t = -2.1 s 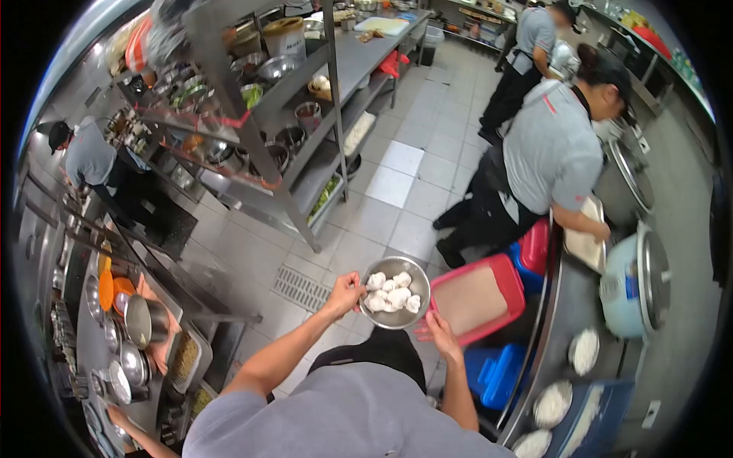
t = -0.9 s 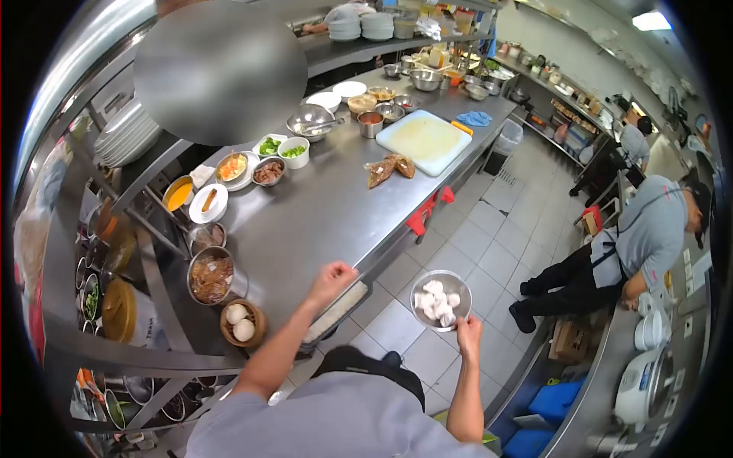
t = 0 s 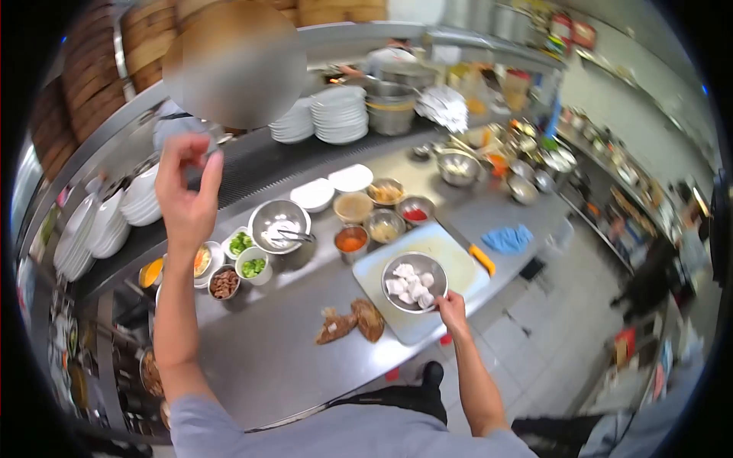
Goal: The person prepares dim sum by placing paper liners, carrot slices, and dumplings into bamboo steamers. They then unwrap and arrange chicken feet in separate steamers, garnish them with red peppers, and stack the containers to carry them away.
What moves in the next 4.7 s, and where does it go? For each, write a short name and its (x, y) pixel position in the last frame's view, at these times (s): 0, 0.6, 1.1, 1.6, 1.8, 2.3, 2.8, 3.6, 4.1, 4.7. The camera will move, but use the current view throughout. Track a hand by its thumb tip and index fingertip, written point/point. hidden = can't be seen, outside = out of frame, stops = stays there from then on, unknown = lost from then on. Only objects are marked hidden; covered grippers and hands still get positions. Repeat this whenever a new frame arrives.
pale bamboo steamer: hidden hidden hidden hidden hidden outside (203, 190) (309, 345) (264, 361) (285, 372)
dark bamboo steamer: hidden hidden hidden hidden hidden (220, 31) (255, 201) (329, 342) (319, 333) (319, 333)
golden bamboo steamer: hidden hidden hidden hidden hidden (217, 58) (277, 208) (343, 344) hidden hidden
left hand: (215, 157)/(205, 144) (233, 11)/outside outside outside outside outside (260, 239)/(180, 204) (340, 359)/(318, 356) (291, 376)/(271, 378) (310, 391)/(291, 386)
right hand: (435, 299)/(434, 302) (436, 281)/(437, 283) (463, 228)/(464, 226) (399, 183)/(394, 176) (358, 160)/(349, 143) (276, 15)/(250, 34) (317, 217)/(292, 210) (348, 332)/(354, 345) (305, 231)/(304, 228) (135, 35)/outside

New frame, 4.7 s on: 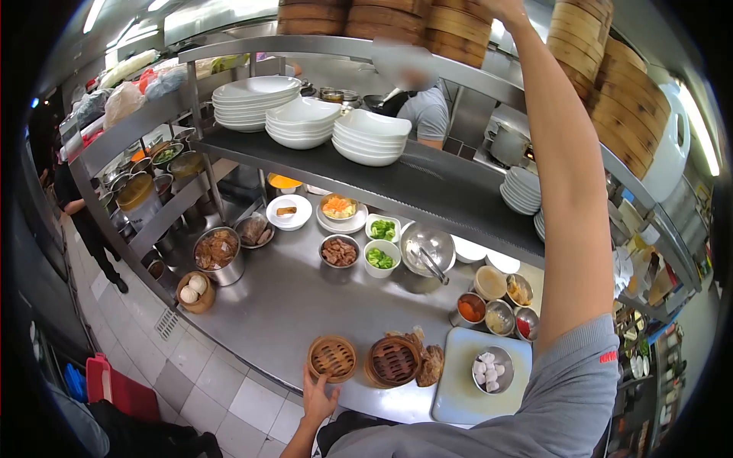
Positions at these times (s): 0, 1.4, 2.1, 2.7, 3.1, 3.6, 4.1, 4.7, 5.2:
pale bamboo steamer: (332, 358) (333, 358) (333, 358) (333, 358) (333, 358) (366, 330) (391, 337) stops
dark bamboo steamer: (394, 360) (396, 359) (393, 323) (338, 377) (350, 375) stops
dark bamboo steamer: hidden hidden (412, 393) (409, 381) (406, 365) (456, 393) (470, 381) (466, 375) (466, 375)
dark bamboo steamer: hidden hidden hidden (384, 393) (404, 387) stops
bag of chicken feet: (418, 355) (418, 355) (418, 355) (418, 355) (418, 355) (418, 355) (437, 321) (450, 313) (493, 321)
bag of chicken feet: (429, 365) (429, 365) (429, 365) (429, 365) (429, 365) (429, 365) (429, 365) (429, 365) (480, 387)
left hand: (339, 390)/(330, 374) (376, 378)/(375, 361) (386, 354)/(380, 341) (313, 388)/(321, 380) (328, 355)/(328, 339) (357, 357)/(366, 344) (435, 353)/(443, 334) (448, 318)/(443, 318) (513, 368)/(514, 367)
right hand: outside (634, 292)/(650, 237) (404, 416)/(432, 405) (407, 414)/(433, 390) (404, 396)/(429, 378) (455, 417)/(475, 405) (461, 401)/(475, 398) (482, 401)/(493, 390) (501, 374)/(508, 357)

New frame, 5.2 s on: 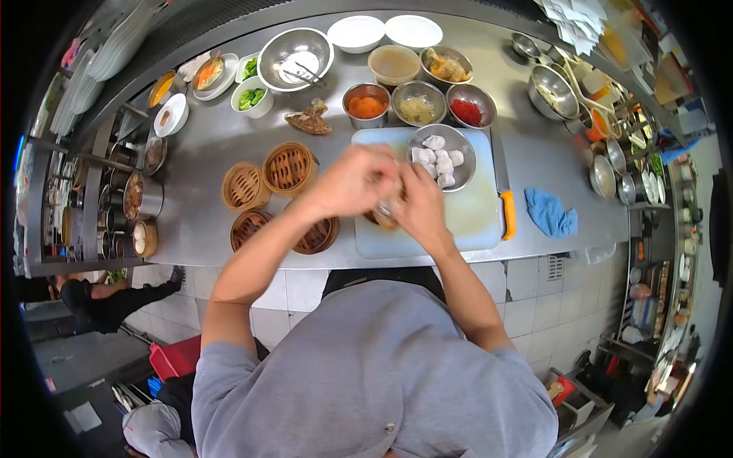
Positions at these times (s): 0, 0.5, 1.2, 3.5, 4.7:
bag of chicken feet: (308, 119) (310, 114) (482, 201) (466, 207) (466, 207)
bag of chicken feet: (385, 211) (474, 214) (436, 208) stops
left hand: (386, 182)/(388, 180) (328, 126)/(319, 110) (436, 241)/(448, 234) unknown
right hand: (390, 190)/(394, 161) (484, 216)/(491, 205) (484, 208)/(494, 198) unknown

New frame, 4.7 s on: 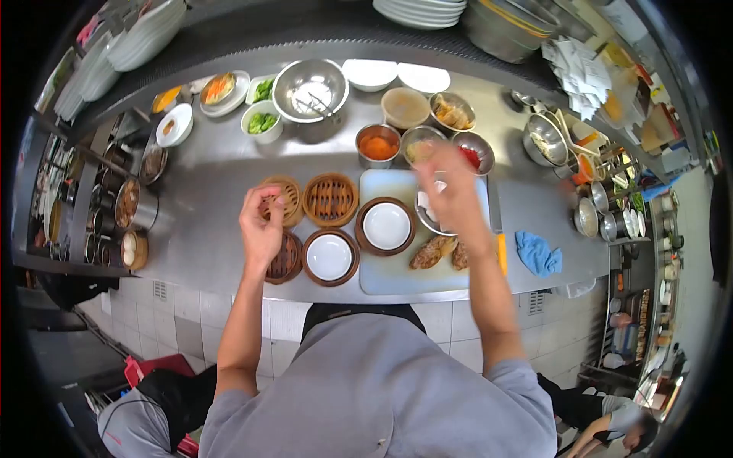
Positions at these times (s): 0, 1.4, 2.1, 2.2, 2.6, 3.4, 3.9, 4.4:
stack of perforated paper liners: hidden hidden (324, 212) (315, 219) (280, 230) (242, 231) (233, 237) (223, 248)
perforated paper liner: hidden hidden (351, 195) (349, 201) (343, 201) (331, 200) stops
left hand: (280, 200)/(278, 194) (322, 268)/(320, 262) (317, 214)/(330, 205) (308, 220)/(319, 212) (278, 236)/(281, 226) (239, 235)/(244, 227) (233, 241)/(234, 233) (226, 252)/(225, 244)
right hand: (418, 173)/(427, 165) outside (354, 184)/(352, 178) (352, 185)/(349, 180) (329, 202)/(331, 197) (271, 211)/(267, 208) (262, 213)/(260, 213) (263, 220)/(268, 213)

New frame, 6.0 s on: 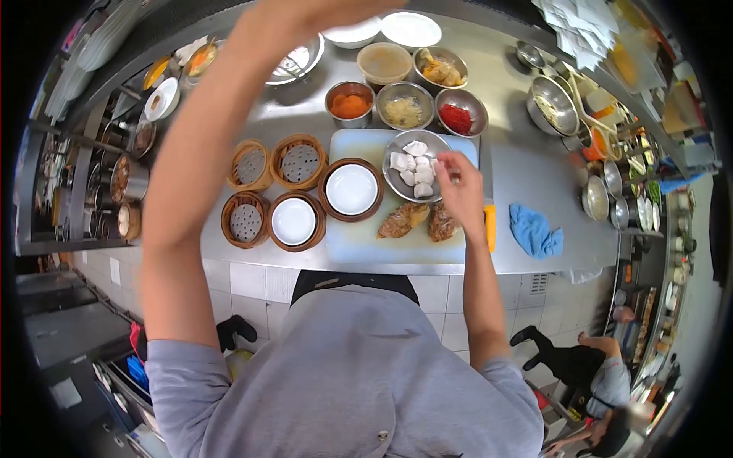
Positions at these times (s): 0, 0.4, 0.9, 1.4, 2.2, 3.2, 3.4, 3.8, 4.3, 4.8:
handful of carrot slices: hidden hidden hidden (348, 92) (298, 150) (312, 146) (313, 152) stops
round carrot slice: hidden hidden hidden hidden (283, 148) (294, 161) (296, 163) (304, 172) stops

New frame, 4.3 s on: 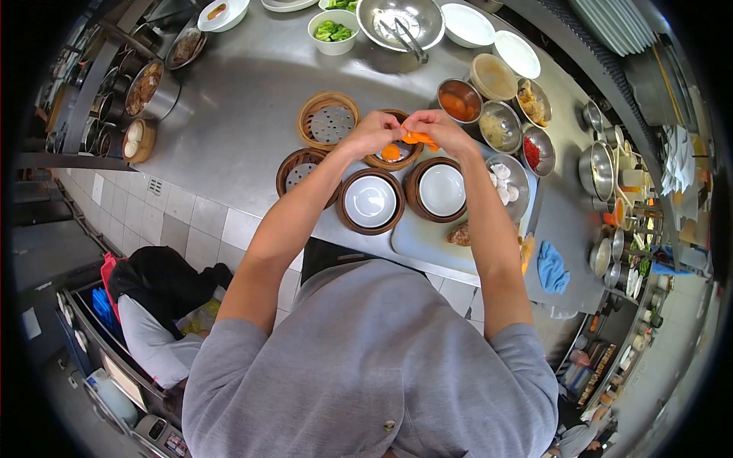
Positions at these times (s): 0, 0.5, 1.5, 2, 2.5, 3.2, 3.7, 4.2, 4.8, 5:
handful of carrot slices: (418, 139) (415, 138) (384, 119) (351, 107) (341, 109) (338, 107) (336, 106) hidden hidden hidden
round carrot slice: hidden hidden hidden (322, 100) (327, 134) stops
round carrot slice: hidden hidden hidden hidden hidden hidden (333, 113) (285, 163) (273, 185) (277, 186)
left hand: (403, 129)/(400, 134) (384, 145)/(377, 134) (376, 110)/(374, 110) (320, 102)/(323, 104) (320, 132)/(320, 126) (320, 128)/(322, 119) (332, 116)/(334, 118) (286, 165)/(286, 169) (272, 188)/(271, 192) (274, 189)/(273, 191)
right hand: (408, 125)/(406, 129) (408, 132)/(409, 132) (386, 107)/(378, 101) (346, 105)/(344, 107) (332, 108)/(344, 112) (343, 119)/(352, 114) (343, 97)/(340, 91) (452, 87)/(453, 89) (447, 93)/(453, 95) (455, 95)/(459, 93)

